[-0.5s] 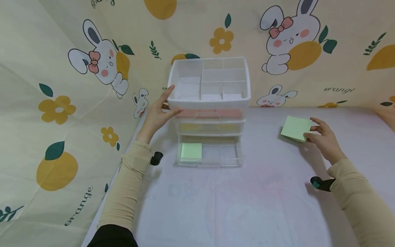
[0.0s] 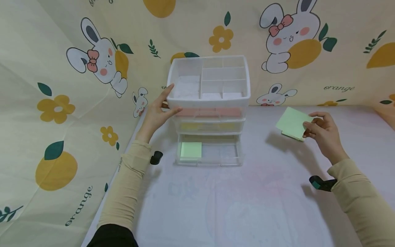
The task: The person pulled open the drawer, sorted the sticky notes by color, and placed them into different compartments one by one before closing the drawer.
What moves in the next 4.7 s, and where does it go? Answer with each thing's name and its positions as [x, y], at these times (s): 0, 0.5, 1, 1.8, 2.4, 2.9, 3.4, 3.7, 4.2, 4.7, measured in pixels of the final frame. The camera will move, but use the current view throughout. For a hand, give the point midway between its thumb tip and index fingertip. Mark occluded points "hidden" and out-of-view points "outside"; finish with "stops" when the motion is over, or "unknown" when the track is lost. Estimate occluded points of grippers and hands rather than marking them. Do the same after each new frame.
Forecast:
green sticky note pad: [294, 123] [269, 124] [235, 132] [219, 149] [214, 148] stops
right hand: [310, 119] [285, 120] [252, 127] [229, 141] [225, 142] [224, 145] [222, 141] [232, 136] [269, 125] [296, 122]

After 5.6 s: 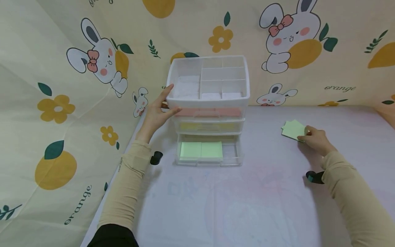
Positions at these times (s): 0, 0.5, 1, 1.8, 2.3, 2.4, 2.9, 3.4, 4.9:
green sticky note pad: [295, 130] [295, 130] [294, 130] [295, 130] [293, 123] [292, 122] [276, 120] [252, 125] [226, 149]

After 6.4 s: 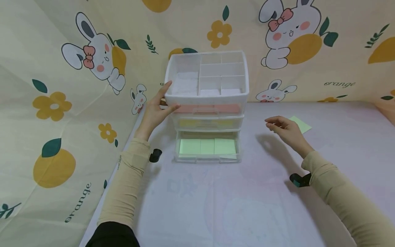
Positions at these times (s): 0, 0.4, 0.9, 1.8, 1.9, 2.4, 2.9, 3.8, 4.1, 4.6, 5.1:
green sticky note pad: [299, 125] [299, 125] [295, 126] [297, 124] [296, 123] [291, 120] [259, 124] [209, 143] stops
right hand: [270, 123] [296, 119] [308, 128] [311, 122] [312, 121] [308, 118] [277, 120] [223, 137] [220, 140] [220, 138] [218, 142]

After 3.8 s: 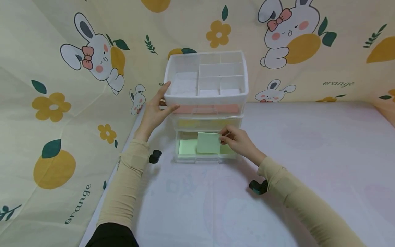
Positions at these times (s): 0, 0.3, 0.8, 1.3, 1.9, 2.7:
right hand: [223, 137] [219, 140] [219, 138] [218, 142] [214, 160] [213, 155]

